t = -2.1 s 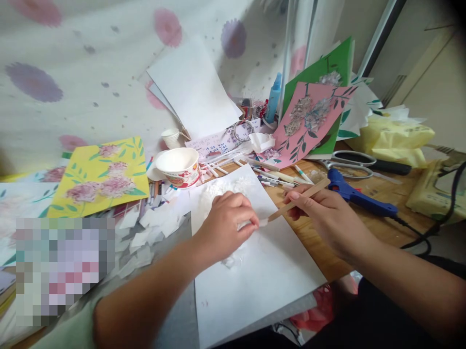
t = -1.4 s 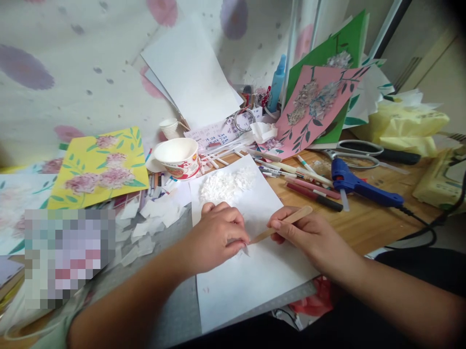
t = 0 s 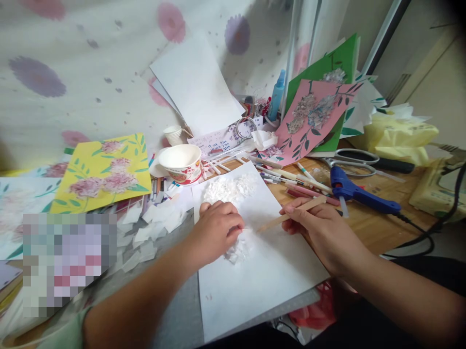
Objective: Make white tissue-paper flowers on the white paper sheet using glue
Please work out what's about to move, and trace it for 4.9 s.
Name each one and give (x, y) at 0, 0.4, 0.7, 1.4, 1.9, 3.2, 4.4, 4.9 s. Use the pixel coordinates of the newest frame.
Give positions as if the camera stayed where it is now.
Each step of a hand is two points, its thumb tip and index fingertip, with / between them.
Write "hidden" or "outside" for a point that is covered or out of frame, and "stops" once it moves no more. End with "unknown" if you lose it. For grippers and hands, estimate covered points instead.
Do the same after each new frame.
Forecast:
pointed wooden craft stick: (291, 214) (317, 223) (298, 279) (282, 292) (280, 304) (249, 293) (252, 288) (247, 301)
small white tissue piece: (245, 234) (247, 243) (238, 280) (236, 268) (238, 263) (234, 267) (239, 261) (239, 265)
left hand: (238, 230)/(241, 233) (242, 235)/(239, 247) (230, 268)/(226, 283) (228, 269)/(228, 277) (233, 263)/(227, 276) (224, 270)/(225, 274) (228, 266)/(234, 274) (234, 270)/(234, 273)
right hand: (282, 205)/(283, 213) (301, 218)/(298, 238) (281, 278)/(278, 291) (277, 292)/(260, 292) (271, 292)/(256, 293) (268, 307)/(250, 305) (278, 312)/(258, 314) (269, 325)/(251, 328)

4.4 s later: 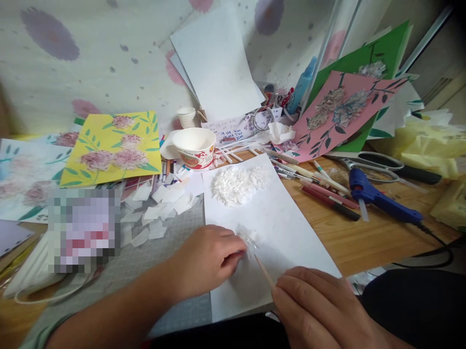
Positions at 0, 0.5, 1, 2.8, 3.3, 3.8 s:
pointed wooden craft stick: (267, 276) (262, 288) (268, 282) hidden hidden (308, 230)
small white tissue piece: hidden hidden hidden (156, 237) (221, 240) (275, 235)
left hand: (239, 252)/(243, 261) (244, 257)/(243, 260) (242, 252)/(237, 263) (147, 240)/(158, 236) (208, 240)/(209, 244) (273, 243)/(264, 239)
right hand: (297, 302)/(273, 301) (287, 313)/(264, 313) (294, 308)/(272, 303) unknown

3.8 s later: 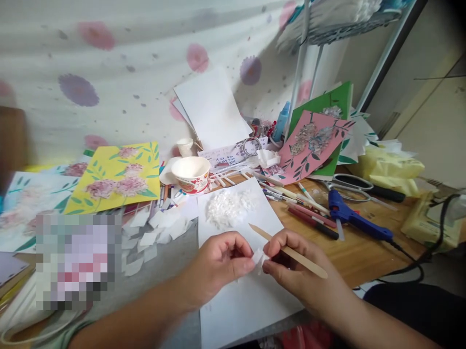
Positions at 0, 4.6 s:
pointed wooden craft stick: (288, 251) (274, 313)
small white tissue piece: (259, 257) (248, 290)
left hand: (256, 264)/(250, 261) (241, 276)/(247, 284)
right hand: (265, 262)/(271, 259) (296, 334)/(279, 335)

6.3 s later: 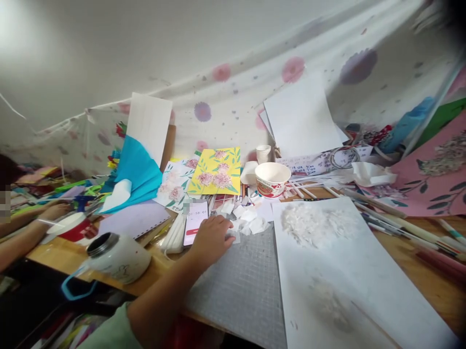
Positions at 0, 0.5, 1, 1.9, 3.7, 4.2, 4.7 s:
pointed wooden craft stick: hidden hidden outside (394, 299) hidden hidden outside
small white tissue piece: (234, 236) (251, 243) (332, 297) (334, 294) hidden hidden hidden
small white tissue piece: hidden hidden hidden hidden hidden (222, 224) (325, 292)
left hand: (230, 235)/(231, 231) (248, 242)/(245, 243) (337, 291)/(333, 294) (329, 289)/(336, 301) (220, 221)/(222, 221) (219, 226)/(220, 230) (323, 283)/(324, 287)

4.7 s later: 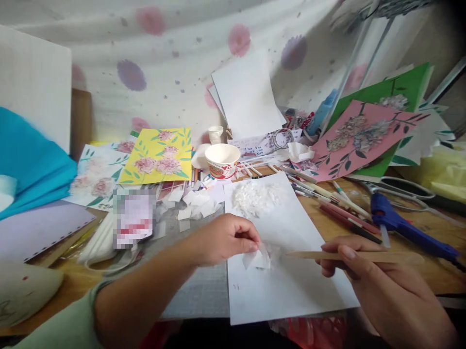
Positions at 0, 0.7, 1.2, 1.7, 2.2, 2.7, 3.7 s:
pointed wooden craft stick: (353, 256) (316, 263) (307, 261) (304, 251) (320, 254) (311, 251) (302, 260)
small white tissue piece: (258, 256) (267, 254) (268, 251) (263, 252) (261, 232) (264, 242) (264, 253)
left hand: (257, 249)/(258, 251) (260, 253)/(265, 252) (262, 248)/(265, 248) (254, 263)/(267, 252) (251, 231)/(254, 236) (252, 242)/(257, 246) (247, 248)/(257, 252)
right hand: (340, 247)/(322, 251) (298, 258)/(289, 264) (290, 255)/(282, 265) (288, 245)/(284, 260) (304, 249)/(293, 258) (297, 246)/(290, 255) (282, 249)/(279, 265)

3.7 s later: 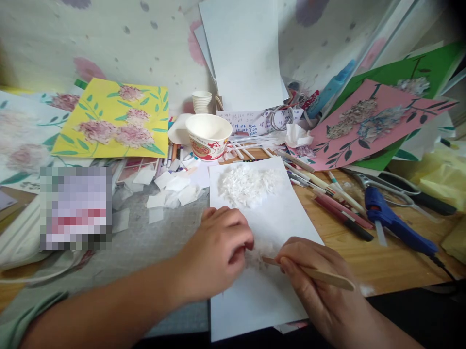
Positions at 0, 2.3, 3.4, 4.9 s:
pointed wooden craft stick: (307, 271) (334, 223) (289, 233) (299, 215)
blue hot glue gun: (393, 221) (393, 221) (393, 221) (404, 234)
white paper sheet with tissue flowers: (262, 238) (262, 238) (253, 214) (254, 207)
left hand: (235, 248)/(247, 253) (233, 214)/(222, 211) (216, 183)/(216, 191) (238, 246)/(258, 244)
right hand: (282, 257)/(276, 274) (328, 239)/(312, 220) (299, 260)/(284, 245) (372, 246)/(367, 215)

